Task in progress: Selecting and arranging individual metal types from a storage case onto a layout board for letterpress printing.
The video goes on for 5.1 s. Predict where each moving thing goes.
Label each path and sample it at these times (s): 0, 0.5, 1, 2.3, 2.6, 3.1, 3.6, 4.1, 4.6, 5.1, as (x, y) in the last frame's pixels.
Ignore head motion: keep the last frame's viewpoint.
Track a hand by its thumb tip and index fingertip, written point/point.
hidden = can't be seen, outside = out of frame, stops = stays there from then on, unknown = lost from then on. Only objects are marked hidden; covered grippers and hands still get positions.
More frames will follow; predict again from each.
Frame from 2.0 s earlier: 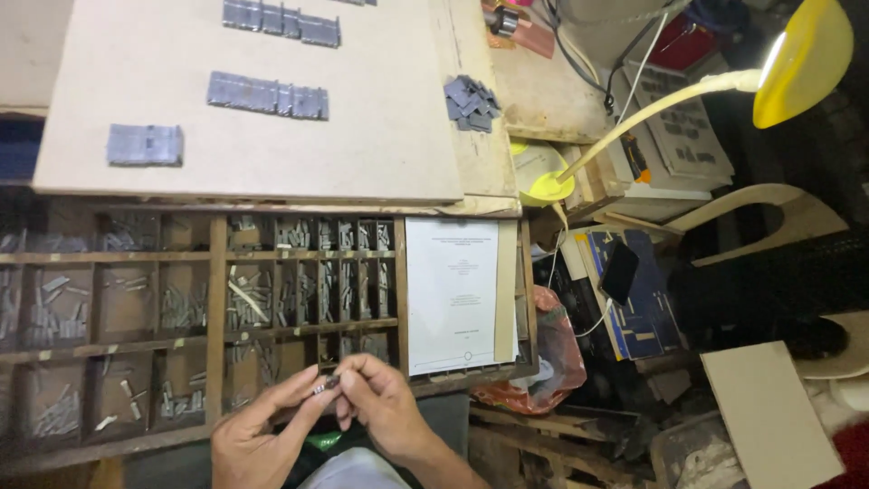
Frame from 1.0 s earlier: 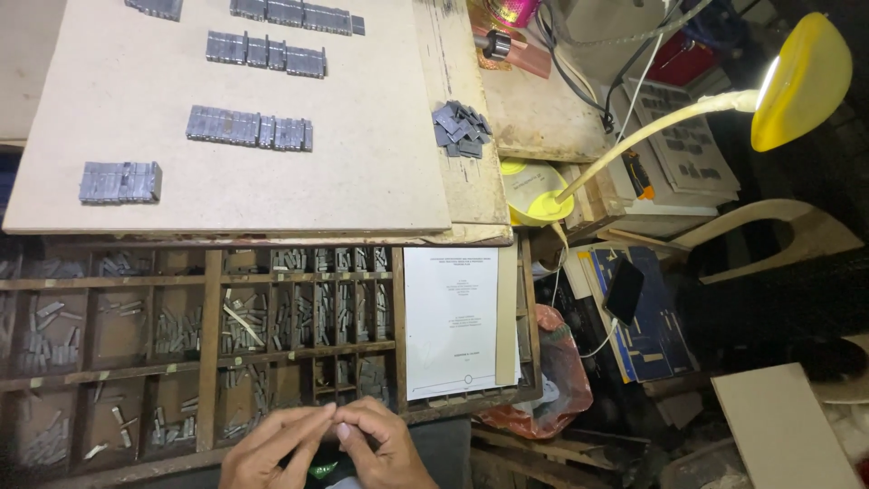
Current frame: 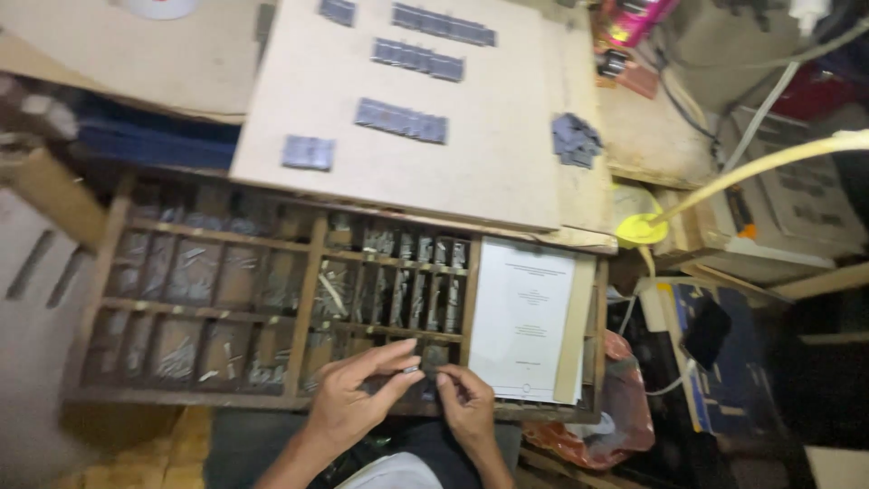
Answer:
row of metal type: (410, 369) (407, 377) (394, 378) (351, 346) (362, 355) (353, 367) (250, 466) (249, 462) (276, 414) (302, 410)
single metal type piece: hidden hidden hidden (400, 322) (384, 347) hidden hidden hidden hidden hidden
left hand: (417, 377)/(414, 339) (418, 385)/(412, 343) (395, 397)/(397, 375) (363, 352)/(355, 327) (370, 364)/(360, 336) (359, 377)/(355, 347) (278, 448)/(291, 432) (280, 443)/(288, 427) (307, 404)/(298, 383) (322, 417)/(302, 380)
right hand: (441, 377)/(436, 371) (440, 378)/(435, 372) (421, 342)/(415, 341) (408, 328)/(401, 321) (394, 352)/(387, 341) (369, 368)/(361, 360) (359, 379)/(355, 374) (314, 374)/(309, 372) (348, 388)/(335, 374) (358, 395)/(357, 373)

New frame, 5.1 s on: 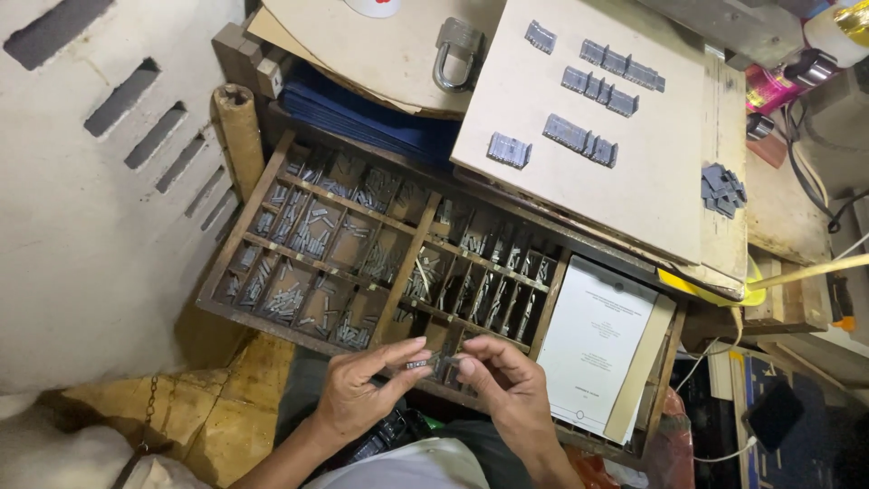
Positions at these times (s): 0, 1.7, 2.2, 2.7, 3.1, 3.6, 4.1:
row of metal type: (415, 364) hidden hidden hidden hidden (510, 398) hidden
single metal type piece: hidden hidden hidden (500, 373) (516, 395) (534, 410) hidden
right hand: (463, 365)/(461, 346) (305, 205)/(307, 203) (356, 227)/(349, 227) (506, 376)/(504, 374) (525, 401)/(523, 393) (542, 416)/(539, 407) (521, 417)/(507, 414)

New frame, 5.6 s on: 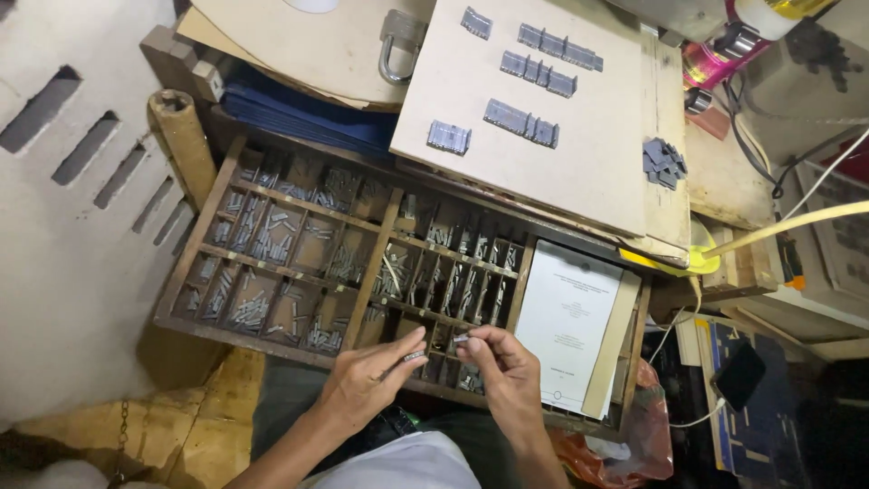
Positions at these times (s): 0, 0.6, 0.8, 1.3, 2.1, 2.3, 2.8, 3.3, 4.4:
row of metal type: (410, 356) (412, 399) (391, 400) (331, 398) (369, 392) (364, 400) hidden hidden (416, 372)
left hand: (423, 366)/(420, 329) (413, 405)/(422, 380) (389, 404)/(396, 389) (357, 392)/(361, 377) (378, 400)/(378, 371) (372, 400)/(378, 387) (372, 406)/(379, 397) (395, 379)/(402, 369) (434, 377)/(434, 354)
right hand: (470, 344)/(465, 335) (423, 393)/(419, 381) (403, 390)/(397, 382) (379, 362)/(386, 351) (385, 387)/(382, 384) (388, 385)/(380, 385) (451, 300)/(452, 277) (452, 299)/(454, 285) (475, 374)/(468, 372)

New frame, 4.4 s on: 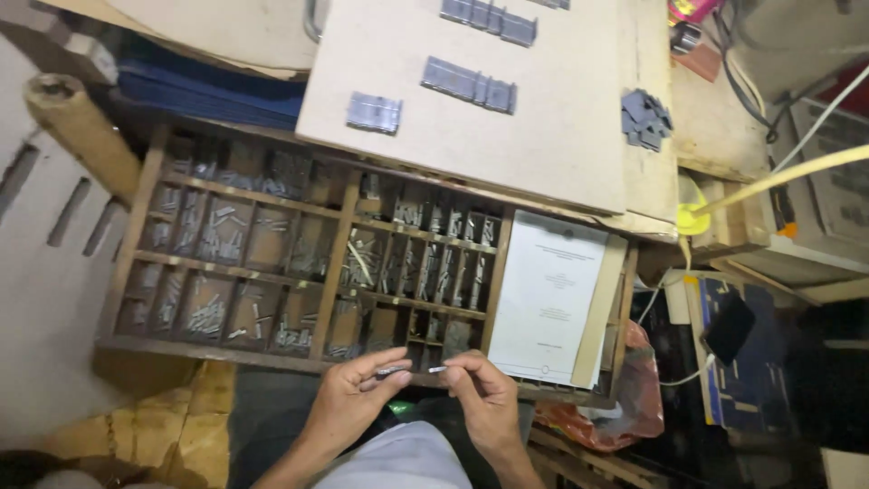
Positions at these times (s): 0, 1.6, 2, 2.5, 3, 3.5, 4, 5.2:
row of metal type: (388, 371) (267, 387) (285, 357) (298, 342) (363, 350) (392, 368) (392, 369) (409, 386)
single metal type piece: hidden hidden hidden hidden (422, 333) (419, 364) hidden hidden
left hand: (408, 376)/(408, 348) (275, 376)/(297, 362) (300, 351)/(312, 340) (315, 336)/(325, 326) (377, 356)/(379, 327) (406, 373)/(405, 341) (406, 373)/(405, 348) (412, 396)/(423, 353)
right hand: (451, 369)/(444, 367) (290, 175)/(293, 174) (270, 173)/(278, 180) (329, 239)/(323, 236) (433, 332)/(427, 326) (422, 364)/(419, 372) (416, 375)/(404, 372) (426, 391)/(428, 379)

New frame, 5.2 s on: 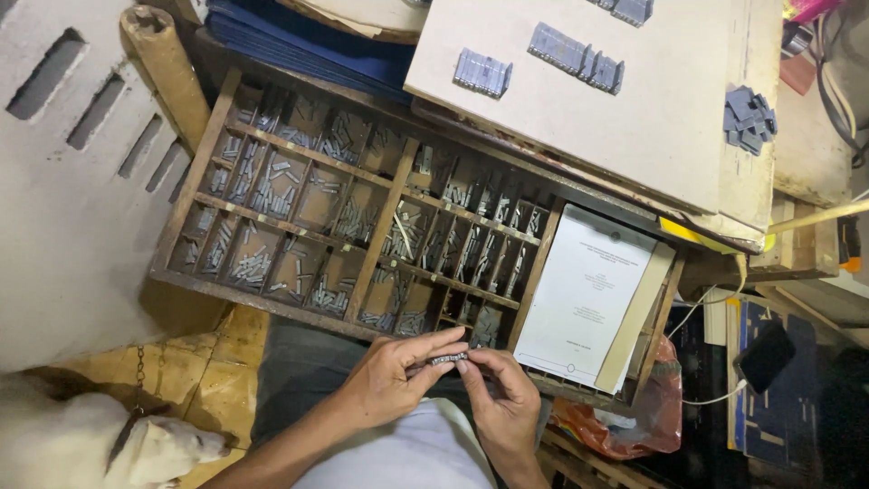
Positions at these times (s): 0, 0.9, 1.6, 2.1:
row of metal type: (447, 359) (450, 360) (436, 348) (426, 354)
left hand: (449, 368)/(465, 328) (451, 368)/(467, 332) (446, 358)/(451, 327) (444, 368)/(442, 335)
right hand: (462, 366)/(465, 354) (463, 369)/(473, 351) (463, 364)/(463, 344) (442, 364)/(433, 353)

